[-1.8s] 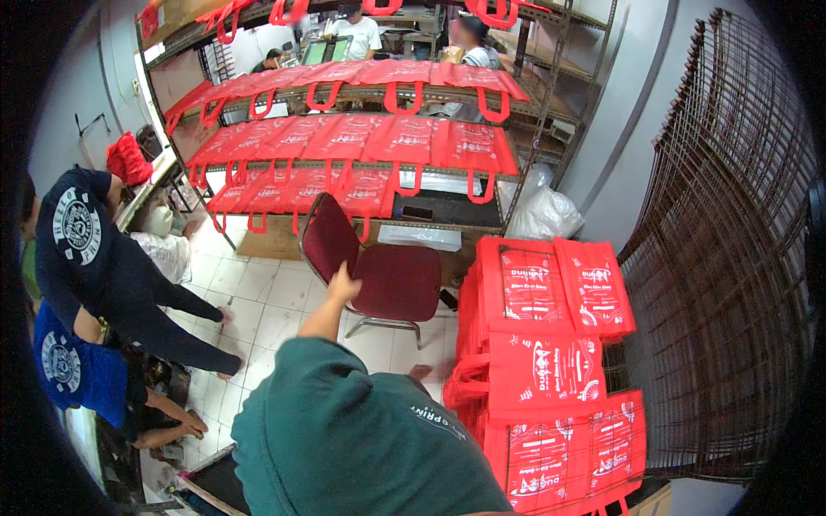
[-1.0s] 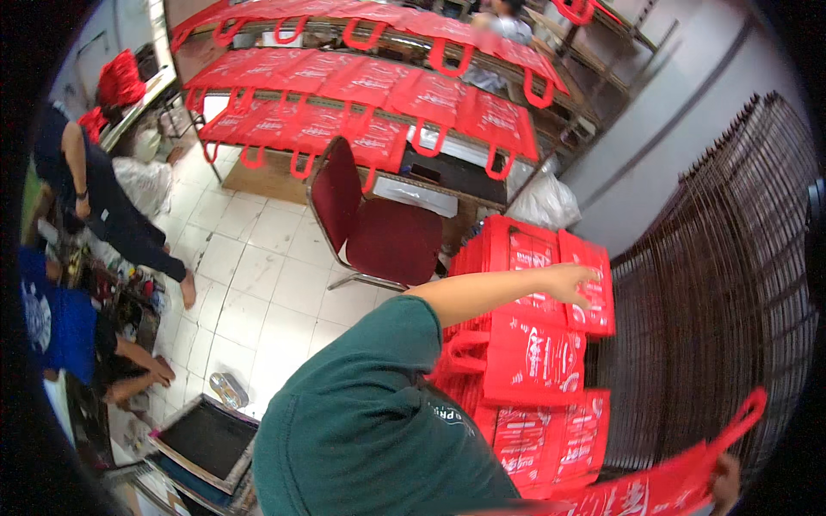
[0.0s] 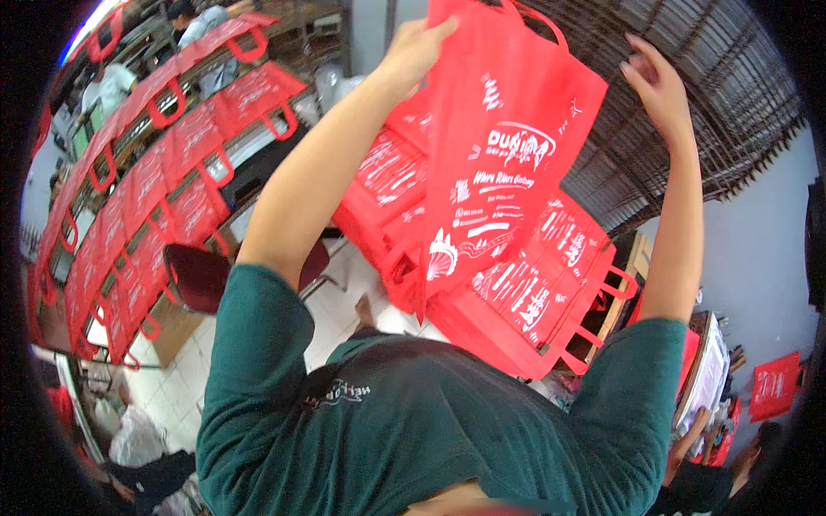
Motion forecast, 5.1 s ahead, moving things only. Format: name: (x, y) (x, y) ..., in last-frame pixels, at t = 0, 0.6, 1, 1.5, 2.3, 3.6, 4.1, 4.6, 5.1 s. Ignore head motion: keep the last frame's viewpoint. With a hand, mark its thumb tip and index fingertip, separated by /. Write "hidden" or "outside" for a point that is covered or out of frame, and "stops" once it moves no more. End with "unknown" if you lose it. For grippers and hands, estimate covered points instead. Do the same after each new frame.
red printed tote bag: (501, 155) (420, 129) (410, 89) (379, 166) stops
red printed tote bag: hidden hidden hidden hidden (622, 277) (656, 339) (659, 334) (667, 327) (585, 284)
left hand: (458, 23)/(468, 29) (383, 7)/(383, 9) (355, 33)/(364, 34) (309, 172)/(308, 167) (309, 168)/(307, 161) (305, 252)/(297, 250) (395, 248)/(395, 239) (538, 269)/(545, 314) (515, 217)/(519, 217)
right hand: (626, 68)/(627, 44) (498, 183)/(472, 179) (478, 140)/(490, 130) (391, 246)/(409, 236) (384, 244)/(388, 242) (602, 422)/(594, 427) (645, 390)/(645, 391) (722, 381)/(731, 369) (682, 336)/(684, 318)

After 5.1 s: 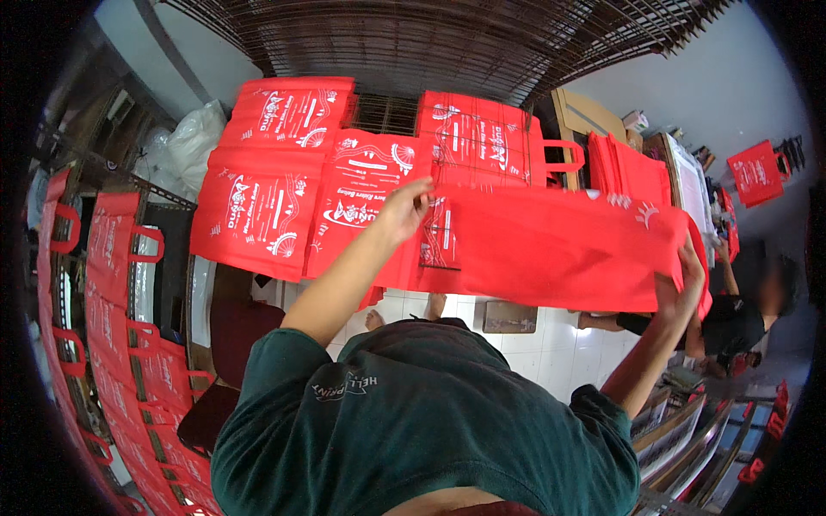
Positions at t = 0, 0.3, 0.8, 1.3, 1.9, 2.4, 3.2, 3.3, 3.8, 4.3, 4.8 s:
red printed tote bag: (555, 243) (524, 116) (481, 134) (479, 138) (482, 142) (485, 140) stops
red printed tote bag: hidden hidden hidden hidden hidden hidden (682, 145) (682, 145) (682, 145) (666, 195) (689, 249)
left hand: (427, 184)/(431, 179) (425, 77)/(418, 66) (409, 168)/(404, 157) (417, 173)/(412, 167) (427, 181)/(419, 173) (437, 167)/(429, 150) (460, 205)/(452, 185) (459, 206)/(450, 186) (458, 219)/(456, 191) (487, 250)/(487, 228) (548, 234)/(573, 274)
right hand: (684, 250)/(678, 221) (641, 145)/(632, 131) (546, 191)/(544, 179) (545, 193)/(545, 183) (550, 194)/(558, 179) (551, 191)/(560, 173) (539, 169)/(552, 165) (537, 170)/(551, 164) (596, 252)/(588, 250) (643, 273)/(641, 272) (740, 316)/(745, 301)

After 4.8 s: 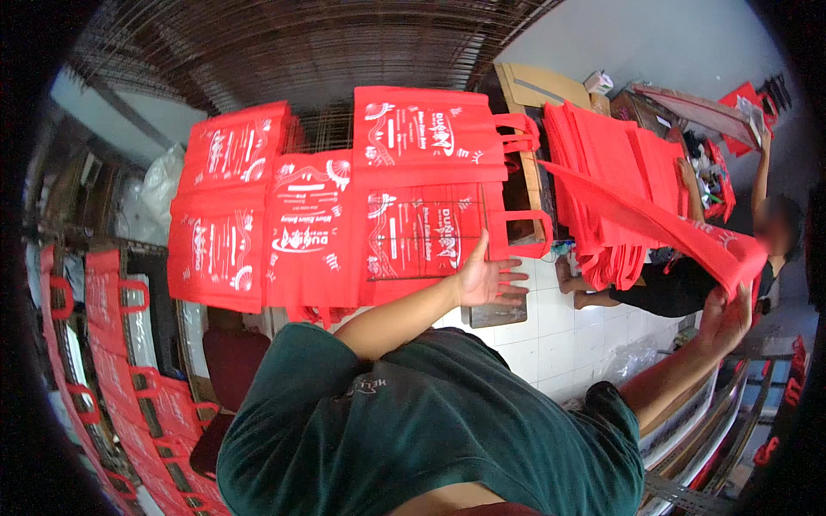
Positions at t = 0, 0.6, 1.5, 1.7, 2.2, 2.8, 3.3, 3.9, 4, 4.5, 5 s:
red printed tote bag: (658, 222) (464, 237) (419, 242) (428, 239) (427, 237) stops
wire mesh drying rack: hidden hidden hidden hidden hidden hidden hidden (323, 7) (323, 2) (357, 137) (337, 200)
left hand: (484, 229)/(525, 266) (337, 198)/(344, 181) (355, 295)/(354, 281) (357, 292)/(354, 276) (353, 295)/(349, 279) (356, 295)/(352, 279) (356, 294)/(350, 277) outside outside (334, 169)/(320, 167) (367, 288)/(351, 272)
right hand: (733, 294)/(738, 273) (641, 206)/(632, 169) (511, 290)/(515, 266) (513, 280)/(516, 260) (517, 241)/(525, 239) (522, 248)/(543, 245) (522, 246)/(541, 242) (544, 296)/(566, 296) (543, 307)/(563, 308) (532, 359)/(548, 359) (530, 319)/(548, 314)

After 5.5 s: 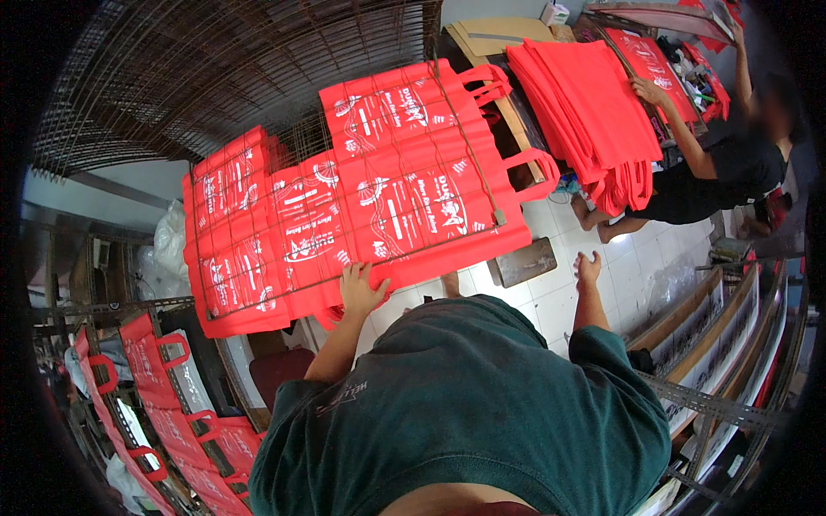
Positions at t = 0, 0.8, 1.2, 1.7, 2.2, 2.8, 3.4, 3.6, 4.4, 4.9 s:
red printed tote bag: (649, 67) (576, 103) (595, 80) (490, 58) (360, 133) (290, 252) (239, 319) (211, 290) (316, 218) (314, 236)
left hand: (388, 281)/(370, 264) (373, 339)/(361, 333) (355, 330)/(346, 327) (398, 391)/(399, 311) (193, 130)/(210, 118) (268, 296)/(255, 285) (240, 345)/(225, 321) (242, 343)/(228, 322) (293, 290)/(276, 278) (289, 296)/(283, 286)
right hand: (578, 254)/(591, 252) (612, 163)/(605, 161) (647, 69)/(640, 64) outside (258, 242)/(281, 177) (377, 278)/(384, 252) (296, 332)/(263, 312) (249, 384)/(205, 375) (403, 259)/(416, 235) (408, 259)/(414, 234)

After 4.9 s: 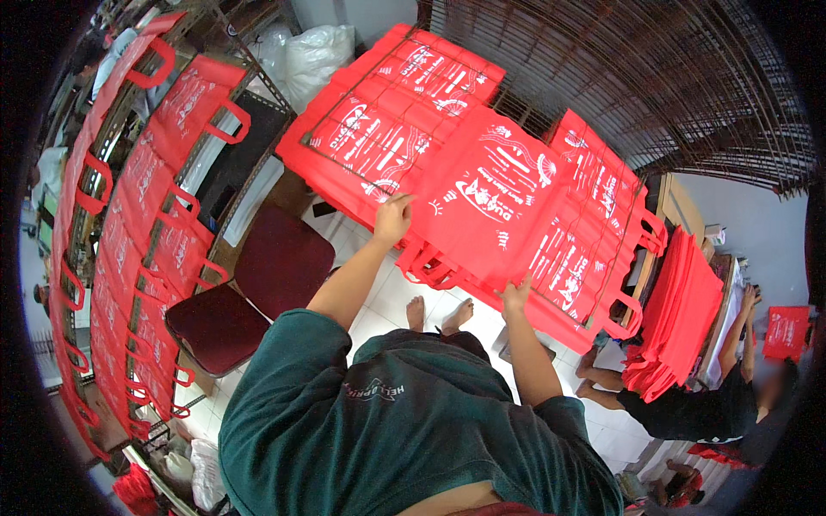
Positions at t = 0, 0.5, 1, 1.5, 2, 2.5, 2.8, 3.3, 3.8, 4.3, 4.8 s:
red printed tote bag: hidden hidden hidden hidden (722, 324) (722, 324) (708, 337) (732, 354) (708, 408) (691, 225) (606, 178)
left hand: (408, 210)/(413, 198) (405, 205)/(410, 186) (391, 204)/(393, 189) (383, 206)/(383, 192) (378, 207)/(370, 190) (374, 283)/(370, 268) (385, 292)/(380, 278) (567, 326)/(559, 316) (612, 288)/(613, 303) (632, 144)/(637, 135) (530, 175)/(528, 159)
right hand: (508, 283)/(527, 271) (509, 282)/(531, 266) (504, 278)/(522, 261) (498, 285)/(515, 268) (499, 282)/(519, 268) (648, 394)/(639, 374) (649, 357)/(645, 354) (737, 360)/(745, 355) (731, 426)/(745, 395) (732, 289)/(733, 265) (632, 256)/(639, 244)

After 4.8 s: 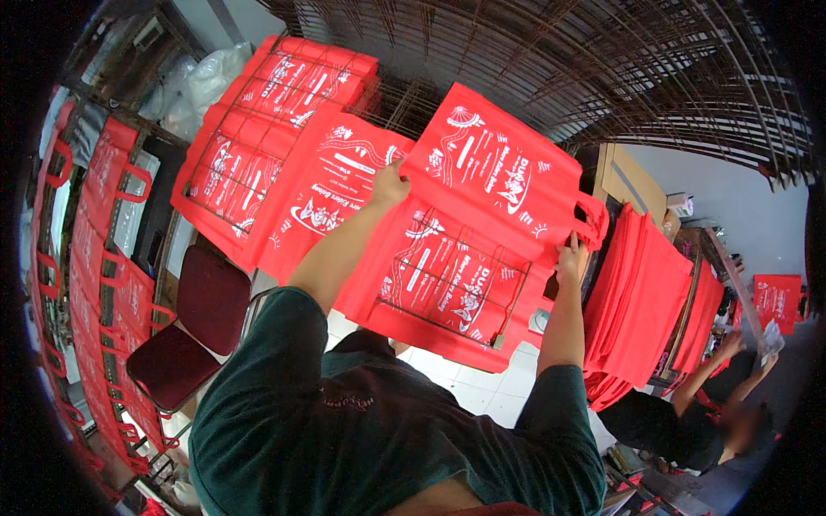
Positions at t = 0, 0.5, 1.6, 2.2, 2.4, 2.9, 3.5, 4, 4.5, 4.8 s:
red printed tote bag: (325, 200) (325, 200) (325, 200) (339, 210) (340, 208) (339, 210) (338, 209) (343, 214) stops
red printed tote bag: hidden hidden hidden hidden hidden hidden hidden (699, 340) (699, 340) (649, 346)
left hand: (405, 178)/(402, 157) (407, 183)/(406, 169) (422, 191)/(418, 179) (276, 196)/(271, 196) (280, 197)/(274, 194) (276, 197)/(274, 194) (266, 189)/(257, 184) (362, 311)/(358, 293) (327, 329)/(325, 311) (346, 356)/(343, 342)
right hand: (562, 248)/(573, 231) (565, 224)/(591, 212) (566, 236)/(586, 233) (407, 258)/(411, 254) (402, 253)/(408, 252) (401, 250)/(408, 248) (416, 264)/(420, 265) (591, 376)/(591, 376) (638, 406)/(626, 375) (631, 371)/(630, 364)

